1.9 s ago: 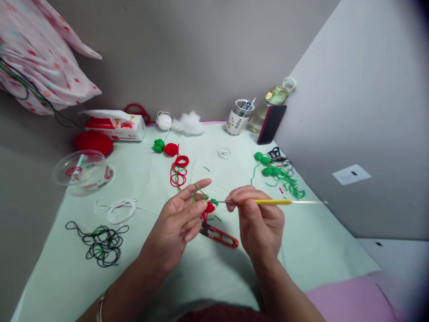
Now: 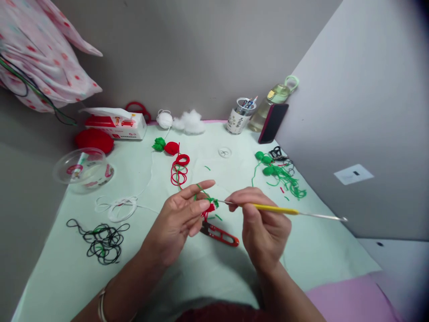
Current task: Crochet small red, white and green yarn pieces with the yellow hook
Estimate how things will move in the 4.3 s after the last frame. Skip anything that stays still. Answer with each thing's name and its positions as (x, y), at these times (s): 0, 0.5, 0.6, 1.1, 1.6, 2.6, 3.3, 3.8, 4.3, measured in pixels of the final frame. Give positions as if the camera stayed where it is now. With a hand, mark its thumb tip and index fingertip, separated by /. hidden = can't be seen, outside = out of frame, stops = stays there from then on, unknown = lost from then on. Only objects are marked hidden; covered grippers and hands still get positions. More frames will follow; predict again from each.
yellow-handled crochet hook: (272, 208) (270, 206) (262, 193) (244, 233) (253, 199) (250, 213) (258, 205) (254, 207) (253, 197)
left hand: (216, 200)/(216, 184) (208, 199)/(207, 182) (211, 200)/(212, 184) (219, 199)/(219, 187) (214, 199)/(212, 184) (217, 197)/(212, 182) (216, 198)/(207, 175) (218, 200)/(215, 182) (217, 202)/(216, 180)
right hand: (242, 202)/(228, 200) (242, 199)/(230, 202) (244, 194)/(232, 199) (223, 209)/(213, 203) (227, 199)/(217, 200) (219, 205)/(209, 201) (229, 200)/(219, 198) (228, 198)/(219, 198) (234, 194)/(225, 195)

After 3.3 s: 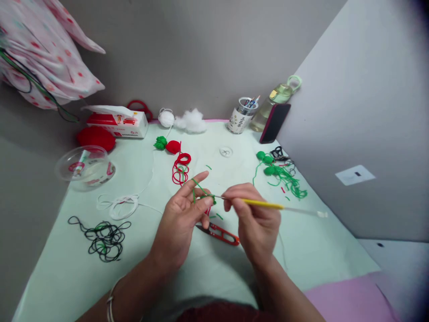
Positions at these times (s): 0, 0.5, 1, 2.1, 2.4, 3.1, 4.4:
yellow-handled crochet hook: (261, 204) (257, 206) (256, 196) (273, 206) (258, 200) (268, 205) (266, 193)
small red, white and green crochet piece: (209, 204) (214, 207) (215, 210) (210, 209) (216, 208) (212, 213) (217, 216)
left hand: (218, 196)/(209, 174) (220, 199)/(217, 181) (220, 201)/(218, 179) (221, 197)/(220, 183) (225, 204)/(221, 183) (220, 198)/(221, 184) (223, 204)/(222, 184)
right hand: (232, 199)/(222, 197) (231, 197)/(221, 196) (237, 193)/(228, 194) (239, 198)/(230, 196) (228, 197)/(219, 198) (236, 198)/(227, 195) (249, 191)/(237, 196)

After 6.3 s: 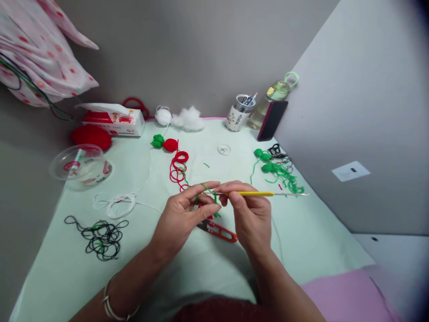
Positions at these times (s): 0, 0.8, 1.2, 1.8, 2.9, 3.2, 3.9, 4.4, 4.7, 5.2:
yellow-handled crochet hook: (254, 193) (253, 201) (246, 228) (242, 214) (241, 195) (240, 192) (244, 191) (243, 204) (190, 208) (180, 240)
small red, white and green crochet piece: (214, 210) (199, 201) (202, 201) (206, 192) (213, 201) (211, 199) (209, 200) (211, 206) (170, 197) (163, 204)
red thread snips: (218, 230) (218, 230) (218, 230) (218, 230) (218, 230) (218, 230) (218, 230) (218, 230) (218, 230) (215, 220)
left hand: (223, 204)/(221, 185) (202, 184)/(195, 167) (205, 189)/(198, 170) (204, 184)/(199, 171) (216, 201)/(203, 167) (217, 202)/(211, 171) (216, 198)/(218, 189) (212, 191)/(215, 186) (181, 180)/(179, 171) (174, 191)/(176, 186)
right hand: (227, 191)/(219, 192) (225, 200)/(214, 201) (217, 209)/(204, 206) (221, 200)/(212, 193) (228, 193)/(221, 193) (230, 188)/(222, 189) (231, 189)/(220, 190) (219, 195)/(210, 194) (201, 227)/(199, 218) (219, 224)/(216, 230)

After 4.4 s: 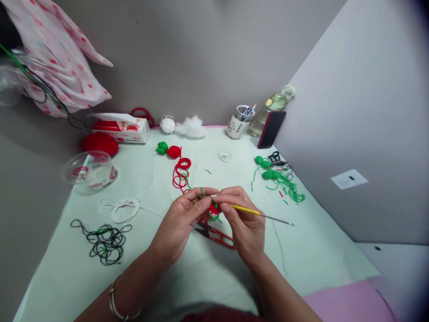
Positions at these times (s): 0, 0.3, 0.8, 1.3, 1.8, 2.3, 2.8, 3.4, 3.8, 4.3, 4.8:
yellow-handled crochet hook: (245, 209) (193, 213) (183, 245) (183, 245) (183, 245) (185, 250) (238, 188) (245, 197) stops
small red, white and green crochet piece: (214, 211) (176, 201) (168, 208) (145, 232) (148, 222) (167, 189) (184, 198) (192, 194) (192, 196) stops
red thread snips: (218, 236) (218, 236) (218, 226) (204, 220) (197, 205) (208, 193) stops
left hand: (215, 196)/(217, 192) (187, 185)/(184, 177) (178, 196)/(181, 191) (165, 213)/(165, 210) (160, 204)/(165, 198) (173, 175)/(177, 167) (186, 188)/(193, 172) (198, 192)/(195, 176) (198, 194)/(194, 177) (197, 189)/(195, 180) (199, 193)/(192, 177)
right hand: (221, 201)/(213, 199) (204, 232)/(201, 223) (220, 230)/(218, 236) (197, 227)/(202, 217) (194, 210)/(194, 199) (190, 248)/(190, 255) (230, 194)/(230, 192) (244, 194)/(248, 193) (242, 195)/(246, 195) stops

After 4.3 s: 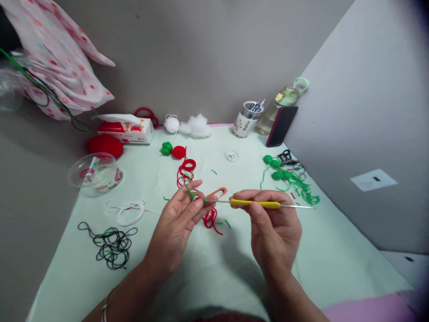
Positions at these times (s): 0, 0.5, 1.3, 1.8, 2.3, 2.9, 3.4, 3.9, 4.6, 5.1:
yellow-handled crochet hook: (255, 204) (255, 205) (252, 209) (247, 200) (257, 218) (257, 216) (253, 223) (240, 224) (246, 219) (241, 216)
small red, white and green crochet piece: (197, 200) (197, 204) (195, 204) (196, 205) (201, 207) (199, 207) (208, 216) (212, 214) (218, 216) (216, 227)
left hand: (203, 194)/(200, 183) (206, 198)/(198, 180) (207, 200)/(201, 186) (207, 201)/(201, 186) (205, 199)/(200, 188) (206, 199)/(198, 184) (213, 203)/(207, 190) (216, 207)/(204, 189) (216, 206)/(215, 204) (221, 214)/(213, 219)
right hand: (251, 202)/(257, 202) (252, 203)/(256, 204) (247, 207)/(249, 205) (242, 197)/(236, 195) (234, 208)/(228, 204) (237, 210)/(229, 205) (232, 215)/(223, 207) (216, 215)/(216, 210) (221, 210)/(220, 208) (221, 216)/(218, 214)

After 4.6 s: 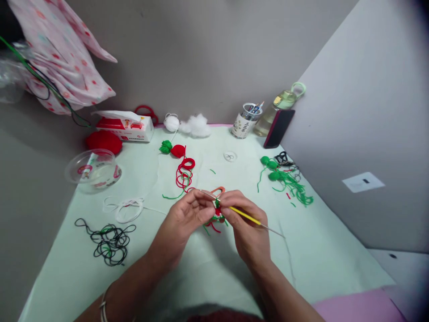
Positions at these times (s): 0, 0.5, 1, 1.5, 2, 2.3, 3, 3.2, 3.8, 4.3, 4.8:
yellow-handled crochet hook: (245, 216) (240, 213) (243, 206) (239, 213) (241, 217) (239, 219) (230, 219) (234, 218) (235, 211) (244, 216) (242, 214)
small red, white and green crochet piece: (217, 213) (216, 223) (222, 218) (210, 212) (213, 215) (211, 214) (207, 213) (209, 211) (216, 222) (225, 231) (221, 222)
left hand: (216, 203)/(215, 201) (221, 211)/(213, 216) (208, 203)/(207, 207) (209, 200)/(209, 205) (215, 212)/(211, 208) (214, 207)/(210, 210) (204, 206)/(202, 209) (207, 201)/(205, 208) (203, 197)/(202, 199) (193, 191)/(187, 197) (219, 224)/(226, 227)
right hand: (220, 207)/(220, 205) (220, 212)/(218, 210) (227, 208)/(228, 208) (216, 212)/(219, 210) (216, 210)/(216, 211) (212, 213)/(215, 211) (209, 216)/(214, 211) (211, 213)/(216, 211) (216, 218)/(220, 213) (230, 223)/(230, 217) (218, 210)/(216, 208)

